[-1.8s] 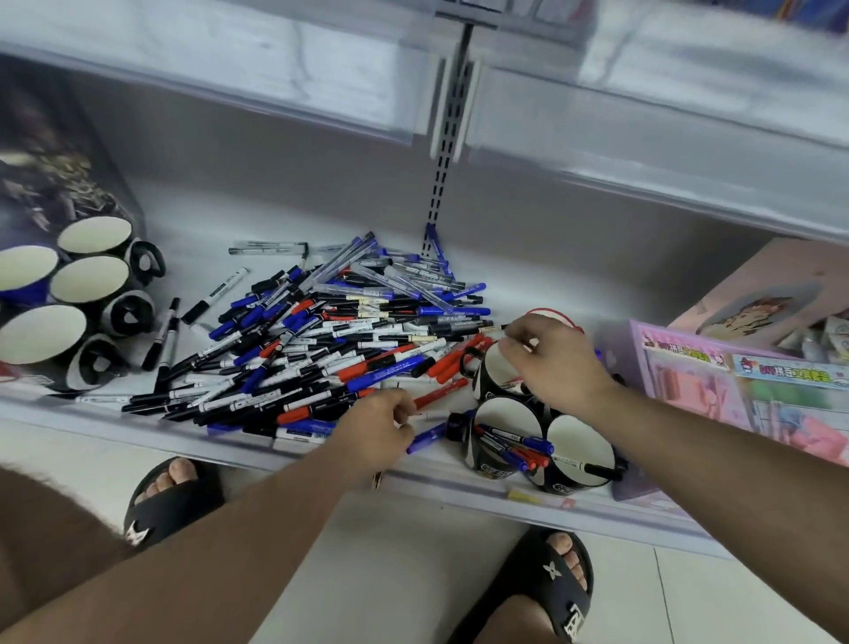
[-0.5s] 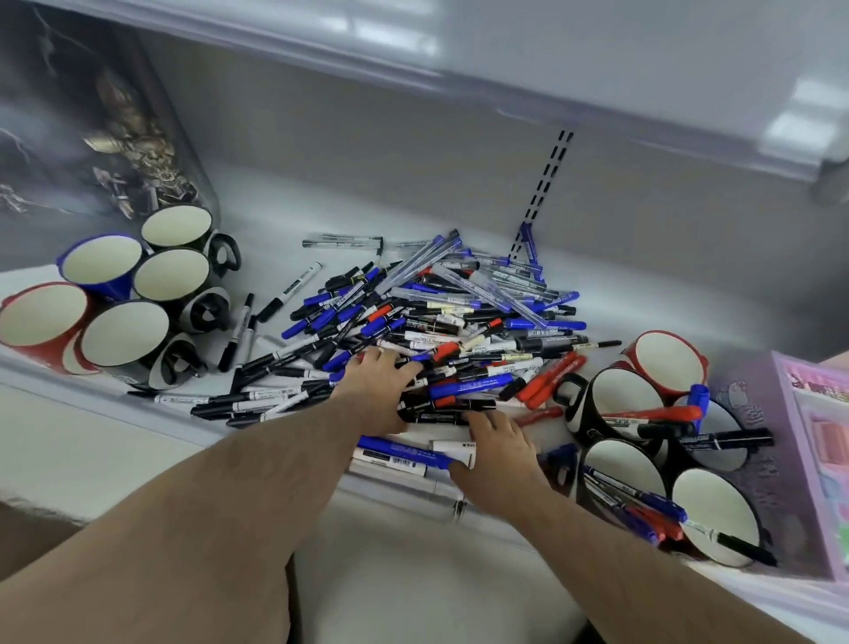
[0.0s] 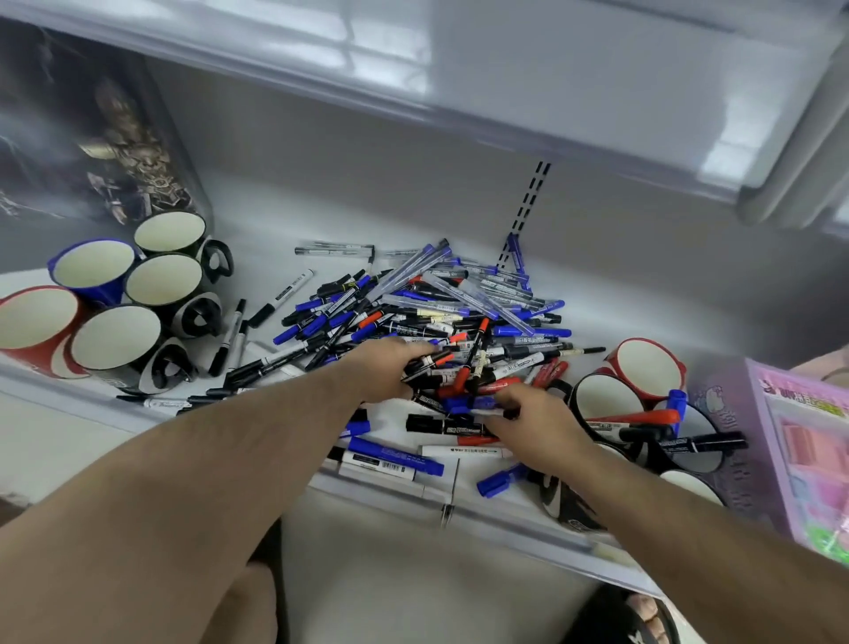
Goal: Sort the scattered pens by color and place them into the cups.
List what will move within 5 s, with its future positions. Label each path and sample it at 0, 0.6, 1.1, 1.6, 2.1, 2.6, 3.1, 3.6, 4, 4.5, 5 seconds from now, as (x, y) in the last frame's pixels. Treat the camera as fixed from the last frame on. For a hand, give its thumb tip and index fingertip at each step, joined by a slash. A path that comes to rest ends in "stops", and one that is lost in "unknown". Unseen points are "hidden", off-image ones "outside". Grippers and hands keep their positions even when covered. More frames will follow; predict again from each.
bunch of mixed markers: (422, 365) (391, 297) (453, 329) (477, 396) (495, 434) (529, 522) (540, 533) (504, 486) (539, 517) (549, 501) (553, 509)
bunch of red markers: hidden hidden (444, 304) (476, 375) (500, 401) (538, 480) (593, 473) (551, 461) (582, 486) (787, 473) (686, 538)
left hand: (408, 389)/(437, 342) (408, 276)/(392, 248) (437, 293)/(444, 292) (471, 334)/(487, 356) (537, 409)/(544, 399) (588, 524)/(561, 412) (583, 539)/(607, 512) (549, 439)/(560, 447) (581, 443)/(591, 456) (583, 450)/(590, 451) (590, 487)/(581, 446)
right hand: (483, 411)/(488, 401) (548, 380)/(549, 368) (550, 326)/(517, 375) (546, 355)/(496, 412) (560, 387)/(506, 403) (550, 476)/(554, 493) (557, 408)/(571, 451) (531, 466)/(532, 461) (550, 517)/(540, 486) (739, 445)/(758, 474) (667, 522)/(674, 540)

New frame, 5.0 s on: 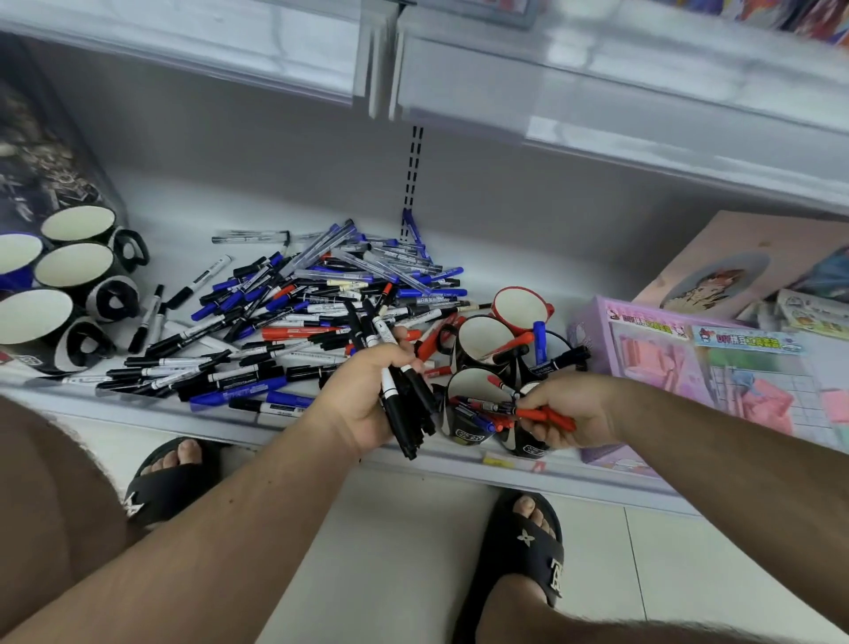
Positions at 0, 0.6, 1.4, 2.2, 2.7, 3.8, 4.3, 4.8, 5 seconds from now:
bunch of mixed markers: (393, 381) (385, 371) (391, 379) (402, 371) (426, 387) (418, 375) (419, 379) (404, 379) (393, 368)
bunch of red markers: (520, 413) (486, 413) stops
bunch of black-capped white markers: hidden (389, 341) (405, 356) (449, 327) (581, 378) hidden hidden hidden hidden
pair of black-capped white markers: hidden hidden hidden hidden hidden hidden (433, 335) (424, 351) (419, 362)
blue-capped marker: hidden hidden hidden (398, 331) (431, 361) hidden hidden hidden hidden
left hand: (426, 367)/(419, 339) (408, 366)/(419, 318) (417, 364)/(413, 327) (431, 348)/(439, 324) (457, 381)/(458, 340) (449, 354)/(466, 330) (436, 334)/(460, 336) (414, 329)/(423, 334) (415, 319)/(429, 345)
right hand: (518, 412)/(520, 422) (479, 342)/(475, 348) (420, 390)/(419, 377) (483, 362)/(482, 387) (618, 391)/(629, 405) (420, 402)/(433, 375) (451, 384)/(463, 395) (475, 382)/(445, 376) (410, 410)/(424, 397)

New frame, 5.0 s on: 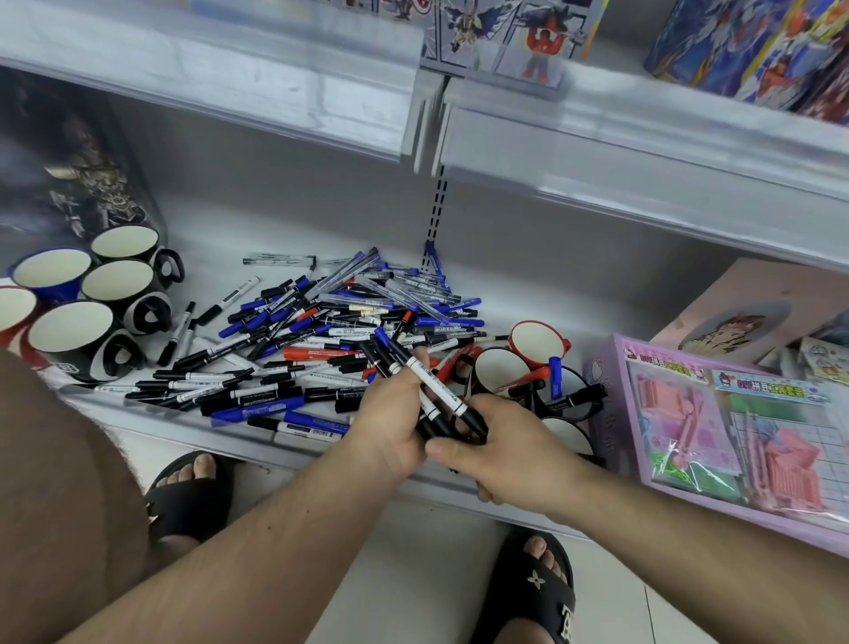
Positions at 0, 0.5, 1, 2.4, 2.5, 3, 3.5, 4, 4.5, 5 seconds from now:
bunch of mixed markers: (411, 396) (424, 406) (428, 411) (432, 398) (432, 400) (428, 381) (435, 389) (442, 404) stops
pair of black-capped white markers: (438, 392) (475, 383) (578, 384) hidden hidden hidden hidden (575, 465) stops
pair of black-capped white markers: hidden hidden hidden (438, 389) (439, 384) (461, 345) (457, 374) (564, 373) (599, 453) (572, 456)
black marker: hidden hidden hidden hidden hidden hidden (425, 399) (432, 414) stops
blue-capped marker: hidden (422, 388) (432, 397) hidden hidden hidden (439, 383) (445, 388) (441, 396) (447, 388)
left hand: (435, 349)/(448, 376) (412, 333)/(451, 361) (432, 353)/(441, 372) (430, 353)/(451, 353) (438, 355)/(458, 348) (433, 341)/(437, 326) (449, 356)/(465, 345) (458, 383)/(475, 367) (455, 387)/(466, 373) (459, 382)/(473, 364)
right hand: (427, 439)/(442, 428) (482, 419)/(483, 441) (611, 423)/(607, 432) (437, 423)/(461, 435) (449, 413)/(459, 429) (491, 391)/(488, 412) (479, 399)/(464, 408) (598, 401)/(582, 409) (637, 458)/(643, 476) (547, 398)/(567, 423)

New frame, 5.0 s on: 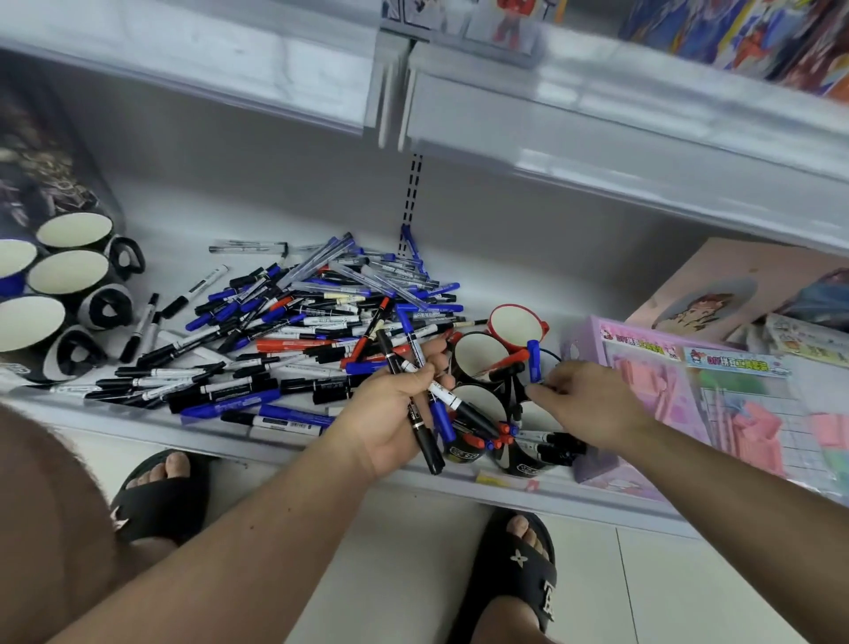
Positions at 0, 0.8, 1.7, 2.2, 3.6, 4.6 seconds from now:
bunch of mixed markers: (424, 396) (409, 383) (417, 390) (416, 387) (420, 339) (413, 371)
black-capped white marker: (455, 404) (511, 356) (547, 426) (535, 427) (448, 306) (568, 348)
black marker: (413, 405) (399, 388) (408, 399) (406, 398) (423, 358) (413, 384)
blue-capped marker: (426, 376) (413, 369) (422, 379) (423, 376) (410, 314) (411, 350)
left hand: (438, 370)/(452, 351) (414, 339)/(437, 331) (429, 359)/(443, 346) (427, 354)/(447, 331) (434, 278)/(435, 281) (439, 366)/(436, 293)
right hand: (526, 382)/(546, 406) (535, 395)/(507, 394) (560, 423)/(556, 414) (554, 423)/(535, 414) (513, 352)/(516, 324) (624, 360)/(620, 350)

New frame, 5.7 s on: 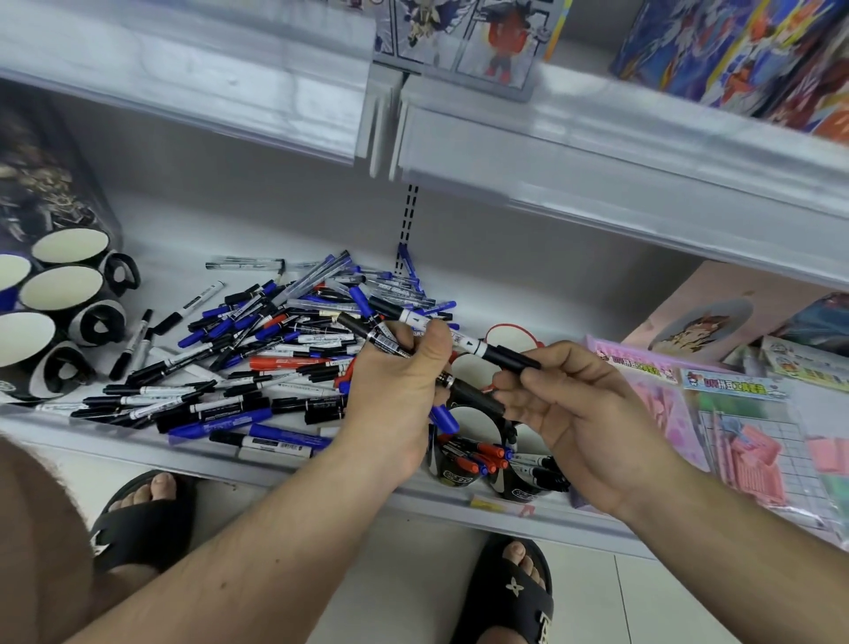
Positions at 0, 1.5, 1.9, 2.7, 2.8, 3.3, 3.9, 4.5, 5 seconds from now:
black-capped white marker: (454, 339) (468, 316) (471, 315) (472, 312) (478, 311) (490, 313) (497, 309) (499, 316) (566, 429)
black marker: (427, 369) (468, 331) (470, 330) (472, 329) (478, 328) (491, 330) (497, 329) (495, 333) (570, 438)
blue-capped marker: (405, 361) (361, 342) (365, 340) (357, 334) (353, 332) (365, 334) (366, 333) (370, 332) (403, 398)
left hand: (450, 319)/(436, 338) (379, 287)/(409, 287) (380, 291)/(420, 288) (384, 292)/(407, 292) (386, 288)/(410, 286) (397, 297)/(415, 297) (402, 294)/(418, 295) (406, 297)/(421, 298) (431, 369)/(442, 364)
right hand: (521, 383)/(528, 369) (573, 343)/(553, 323) (581, 342)/(563, 318) (573, 342)/(570, 306) (554, 340)/(572, 304) (572, 346)/(593, 287) (573, 342)/(628, 270) (560, 337)/(583, 282) (619, 425)/(606, 416)

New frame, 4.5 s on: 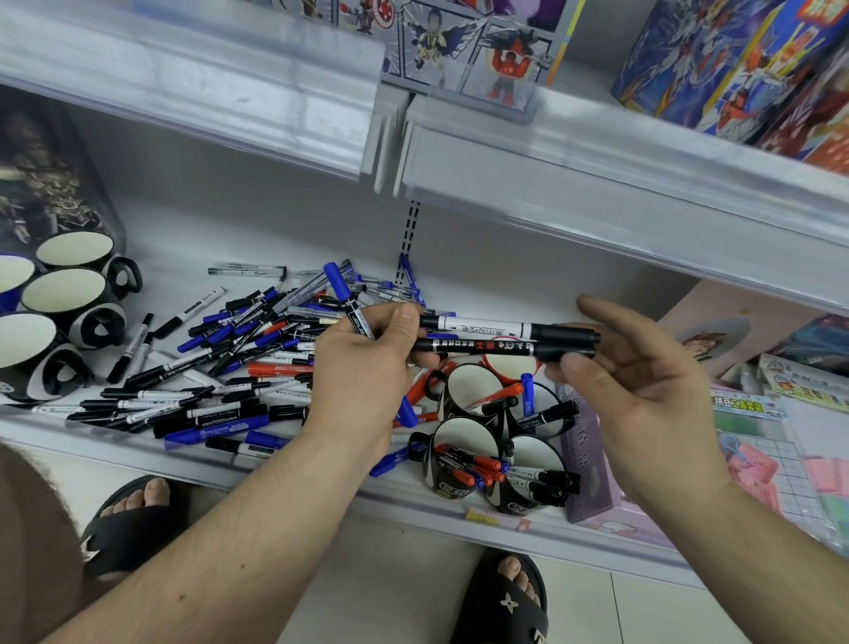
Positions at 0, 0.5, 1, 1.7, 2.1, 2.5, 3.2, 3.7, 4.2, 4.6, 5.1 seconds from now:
black-capped white marker: (497, 329) (563, 443) (527, 469) (540, 473) (540, 473) (540, 473) (540, 473) (540, 473) (540, 473) hidden hidden
black marker: (494, 347) (566, 452) (530, 476) (546, 482) hidden hidden hidden hidden hidden hidden hidden
blue-capped marker: (370, 344) (397, 407) (419, 430) (439, 430) (457, 422) (537, 380) (536, 363) (456, 455) stops
left hand: (406, 309)/(421, 310) (429, 380)/(440, 376) (437, 390)/(443, 393) (441, 414)/(462, 398) (455, 409)/(465, 398) (443, 386)/(449, 384) (401, 380)/(421, 379) (367, 409)/(382, 408) (345, 417)/(361, 413) (270, 399)/(285, 393) (286, 360)/(298, 358)
right hand: (557, 352)/(581, 299) (615, 440)/(603, 431) (548, 466)/(532, 451) (572, 434)/(566, 419) (483, 438)/(471, 456) (560, 370)/(556, 371) (562, 348)/(553, 347) (461, 455)/(454, 443) (456, 351)/(463, 382) (374, 449)/(373, 424) (354, 450)/(333, 369)

